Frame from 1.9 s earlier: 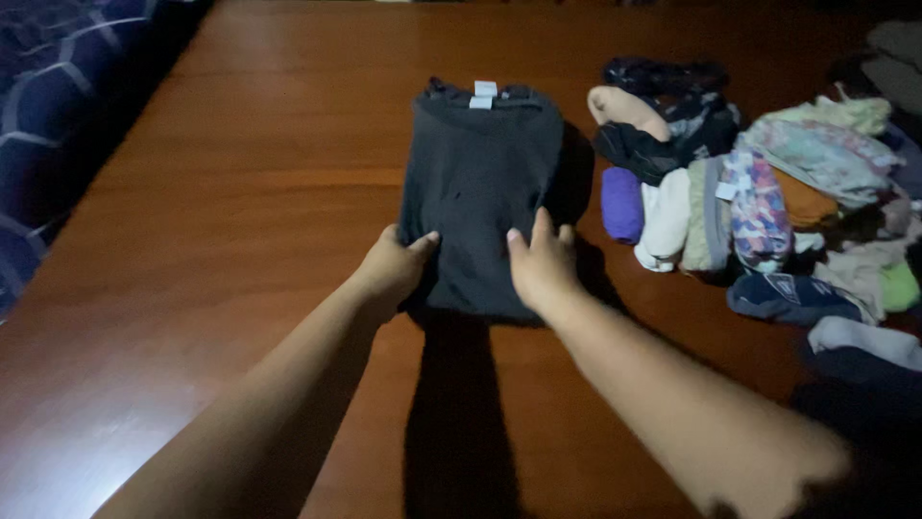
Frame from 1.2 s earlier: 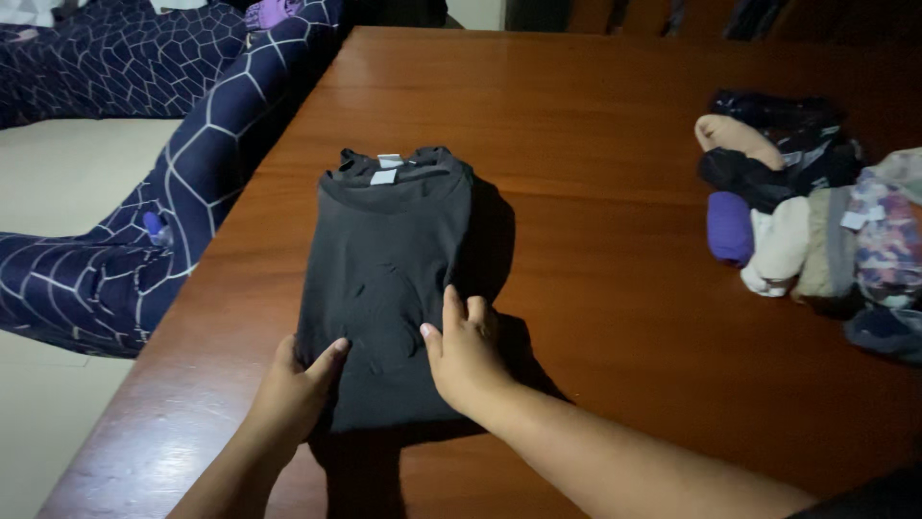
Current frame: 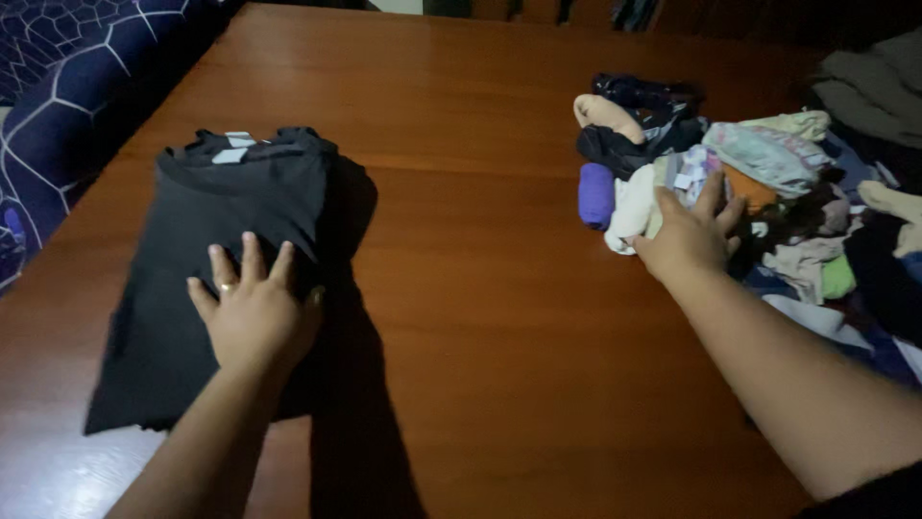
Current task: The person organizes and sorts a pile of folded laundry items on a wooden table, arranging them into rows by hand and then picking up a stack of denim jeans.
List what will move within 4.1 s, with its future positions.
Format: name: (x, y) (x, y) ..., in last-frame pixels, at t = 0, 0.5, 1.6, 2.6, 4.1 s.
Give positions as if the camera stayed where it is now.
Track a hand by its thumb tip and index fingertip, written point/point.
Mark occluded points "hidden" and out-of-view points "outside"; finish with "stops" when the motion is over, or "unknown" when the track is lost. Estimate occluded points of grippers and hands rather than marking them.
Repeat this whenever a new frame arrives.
beige and purple floral underwear rolls: (686, 180) (713, 251) (494, 268) (447, 259) (386, 285)
white rolled underwear: (631, 209) (631, 209) (569, 241) (474, 272) (438, 258)
purple rolled underwear: (595, 195) (595, 195) (595, 195) (592, 194) (483, 274)
white rolled underwear with dark trim: hidden hidden (637, 208) (637, 208) (558, 240)
left hand: (318, 289)/(284, 241) (486, 314)/(460, 295) (451, 284)/(425, 249) (486, 316)/(487, 260) (469, 324)/(467, 272)
right hand: (633, 246)/(658, 192) (632, 291)/(634, 260) (563, 283)/(559, 270) (588, 236)/(579, 220) (554, 296)/(550, 275)

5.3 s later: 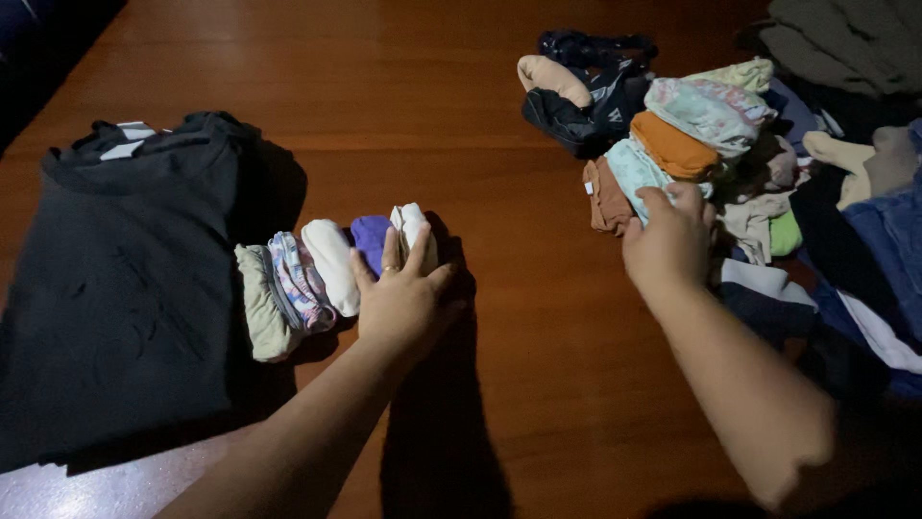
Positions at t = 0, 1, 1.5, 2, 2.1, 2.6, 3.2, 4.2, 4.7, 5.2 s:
purple rolled underwear: (372, 242) (411, 268) stops
white rolled underwear with dark trim: (413, 234) (446, 238) (464, 240) stops
mint rolled underwear: (641, 176) (400, 251) (322, 249) (318, 234) (305, 227) (270, 245) (295, 224) stops
brown rolled underwear: (606, 198) (606, 198) (606, 198) (600, 185) (584, 184) (341, 242) (345, 253) (349, 221) stops
pale blue floral rolled underwear: (700, 115) (700, 115) (700, 115) (700, 115) (700, 115) (700, 115) (700, 115) (428, 208) (409, 211) (432, 213)
orange rolled underwear: (673, 144) (673, 144) (673, 144) (673, 144) (673, 144) (673, 144) (673, 144) (673, 144) (673, 144) (562, 211)
left hand: (461, 308)/(450, 270) (407, 312)/(375, 259) (368, 271)/(346, 226) (379, 277)/(347, 225) (368, 271)/(333, 219) (355, 273)/(325, 221) (393, 286)/(362, 224) (407, 263)/(375, 207) (412, 262)/(381, 206) (395, 274)/(359, 211)
right hand: (635, 226)/(641, 198) (422, 284)/(431, 258) (405, 308)/(393, 284) (596, 233)/(590, 220) (591, 215)/(585, 214) (376, 317)/(359, 246) (535, 225)/(535, 195) (447, 234)/(454, 200) (416, 247)/(427, 213) (576, 242)/(572, 196)

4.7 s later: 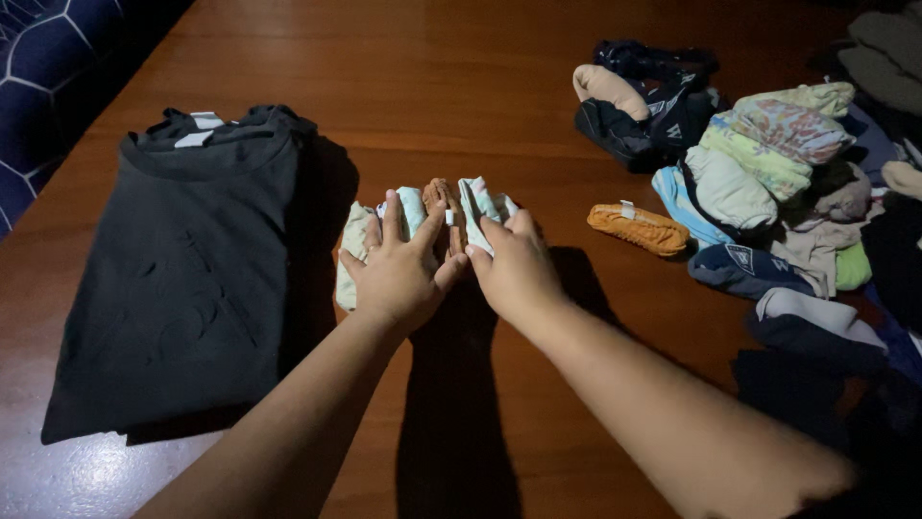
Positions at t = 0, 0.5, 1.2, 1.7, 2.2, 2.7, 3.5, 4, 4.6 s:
pale blue floral rolled underwear: (480, 211) (510, 214) stops
orange rolled underwear: (638, 228) (618, 220) (466, 270) (362, 309) (369, 305) (375, 312) (389, 303) (395, 301) (386, 296)
white and black rolled socks: (730, 189) (730, 189) (730, 189) (720, 177) (726, 187) (518, 329) (698, 281) stops
blue striped rolled underwear: (686, 206) (686, 206) (686, 206) (686, 206) (686, 206) (686, 206) (686, 206) (704, 188) (436, 324)
left hand: (467, 262)/(441, 204) (449, 271)/(420, 208) (462, 282)/(438, 229) (381, 333)/(355, 276) (383, 333)/(354, 278) (390, 337)/(357, 286) (399, 328)/(368, 280) (403, 337)/(375, 276) (420, 327)/(396, 283)
right hand: (471, 247)/(484, 214) (630, 254)/(629, 206) (471, 327)/(489, 289) (693, 210)/(698, 196) (730, 218)/(751, 195) (532, 368)/(551, 350) (705, 251)/(717, 248) (710, 214)/(731, 190) (452, 371)/(461, 343)

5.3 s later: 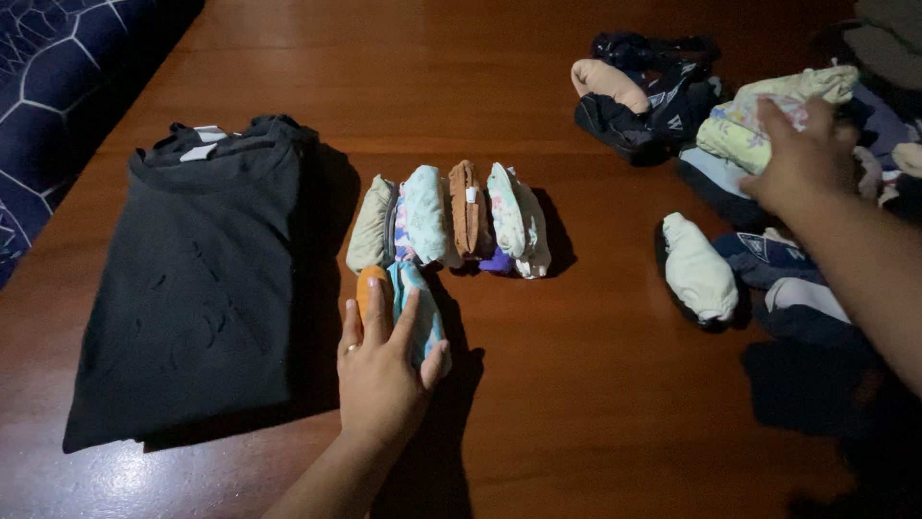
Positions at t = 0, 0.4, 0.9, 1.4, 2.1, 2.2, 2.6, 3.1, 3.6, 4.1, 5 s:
yellow-green patterned rolled underwear: (735, 143) (676, 174) (467, 293) (328, 297) (334, 356) stops
pink floral rolled underwear: (771, 115) (720, 152) (518, 304) (454, 307) stops
pale green leaf-print rolled underwear: hidden (771, 156) (771, 156) (771, 156) (771, 156) (771, 156) (771, 156) (754, 148) (649, 200) (635, 213) (502, 267)
pale yellow rolled underwear: (804, 85) (804, 85) (804, 85) (804, 85) (804, 85) (804, 85) (804, 85) (804, 85) (804, 85) (781, 96) (555, 248)
left hand: (442, 345)/(415, 290) (446, 341)/(418, 278) (490, 323)/(448, 263) (417, 335)/(359, 270) (473, 334)/(445, 265) (511, 341)/(488, 261) (622, 327)/(625, 253) (637, 318)/(621, 263) (651, 212)/(624, 185) (637, 222)/(613, 201) (508, 295)/(495, 259)
right hand: (747, 193)/(768, 112) (689, 214)/(745, 146) (527, 355)/(536, 305) (452, 377)/(459, 321) (508, 347)/(499, 318) (563, 305)/(558, 284) (756, 218)/(759, 200) (759, 187)/(775, 152) (700, 199)/(702, 192) (786, 128)/(782, 112) (547, 311)/(552, 284)

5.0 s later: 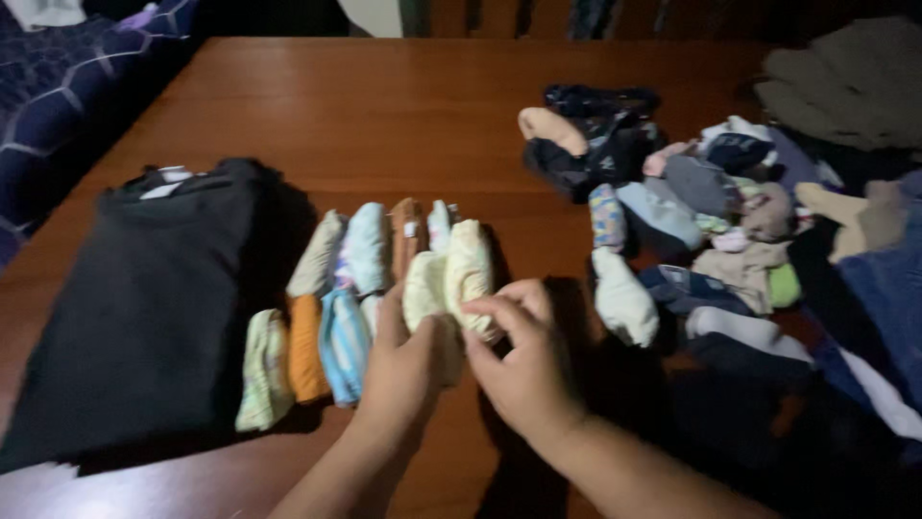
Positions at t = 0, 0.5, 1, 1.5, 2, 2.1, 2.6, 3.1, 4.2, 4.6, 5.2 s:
pale green leaf-print rolled underwear: (426, 293) (280, 312) (281, 336) stops
pale yellow rolled underwear: (470, 274) (331, 322) (334, 330) (337, 339) stops
blue multicolour print rolled underwear: (606, 216) (606, 216) (606, 216) (606, 216) (609, 208) (609, 207) (572, 264) (526, 308) (407, 315) (366, 313) (374, 328)
grey rolled socks: (702, 185) (702, 185) (702, 185) (702, 185) (702, 185) (702, 185) (697, 176) (627, 229) (543, 308) (543, 308) (537, 296)
left hand: (439, 319)/(432, 285) (326, 343)/(289, 295) (391, 341)/(376, 276) (556, 340)/(545, 288) (575, 321)/(563, 284) (570, 304)/(556, 281) (566, 260)/(554, 255) (528, 320)/(514, 311) (407, 338)/(396, 296) (357, 333)/(321, 280) (386, 345)/(360, 276)
right hand: (468, 334)/(470, 308) (346, 379)/(345, 341) (522, 304)/(523, 283) (689, 243)/(686, 231) (595, 240)/(602, 203) (597, 236)/(600, 203) (693, 211)/(701, 169) (638, 265)/(638, 247) (427, 361)/(429, 309) (382, 350)/(383, 309) (538, 336)/(542, 282)

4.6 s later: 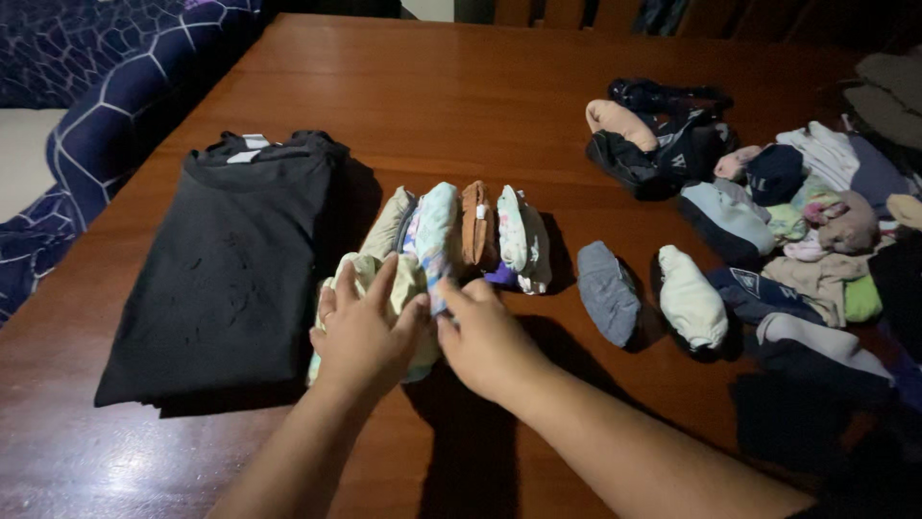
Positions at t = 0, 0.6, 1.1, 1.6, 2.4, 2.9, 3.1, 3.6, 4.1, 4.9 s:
white and black rolled socks: (691, 300) (691, 300) (691, 300) (681, 288) (656, 329) (652, 332) (649, 329) (630, 323) stops
blue multicolour print rolled underwear: (436, 281) (445, 298) stops
grey rolled socks: (608, 291) (600, 279) (592, 317) (599, 297) (596, 311) (591, 313) (587, 312) (581, 312) (586, 309) (582, 303)
navy and light grey rolled socks: (821, 350) (821, 350) (821, 350) (821, 350) (798, 322) (850, 299) (790, 269) (676, 352) (696, 357) (696, 357)
navy rolled socks with white logo: (761, 296) (761, 296) (761, 296) (761, 296) (761, 296) (761, 296) (761, 296) (761, 296) (741, 288) (701, 308)
left hand: (422, 302)/(389, 249) (447, 316)/(426, 248) (473, 343)/(475, 319) (629, 370)/(626, 313) (675, 409)/(672, 358) (671, 406)/(671, 362) (666, 408)/(667, 359) (668, 407)/(666, 337) (669, 402)/(673, 340) (645, 364)/(642, 325)
right hand: (443, 321)/(445, 282) (592, 321)/(600, 268) (579, 353)/(598, 311) (676, 325)/(684, 278) (790, 352)/(807, 314) (826, 299)/(870, 283) (778, 293)/(812, 275) (672, 338)/(676, 317) (728, 316)/(747, 276) (695, 300)/(710, 283)

